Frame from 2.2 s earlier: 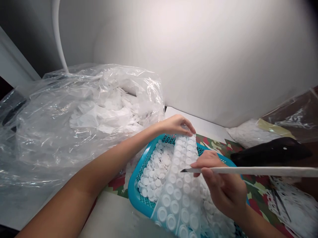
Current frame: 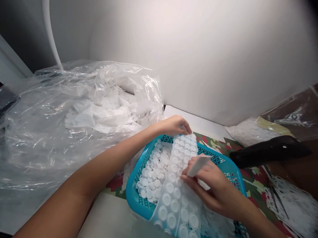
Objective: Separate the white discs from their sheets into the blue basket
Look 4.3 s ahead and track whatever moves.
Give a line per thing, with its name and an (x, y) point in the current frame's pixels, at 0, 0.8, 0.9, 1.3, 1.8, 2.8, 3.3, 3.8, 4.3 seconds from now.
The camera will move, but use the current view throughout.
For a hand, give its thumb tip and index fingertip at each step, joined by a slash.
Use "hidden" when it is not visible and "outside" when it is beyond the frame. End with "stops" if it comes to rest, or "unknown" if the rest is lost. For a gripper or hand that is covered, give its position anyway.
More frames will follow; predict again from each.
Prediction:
white stick tool with a dark tip: (196, 167) (191, 163) (186, 163) (208, 158) (212, 155) (214, 162) (201, 173) (233, 159) (216, 167)
right hand: (187, 177)/(189, 185) (187, 175)/(193, 185) (185, 177)/(194, 187) (196, 169)/(200, 180) (197, 167)/(197, 176) (197, 177)/(199, 187) (188, 186)/(195, 194) (206, 176)/(206, 187) (193, 183)/(191, 187)

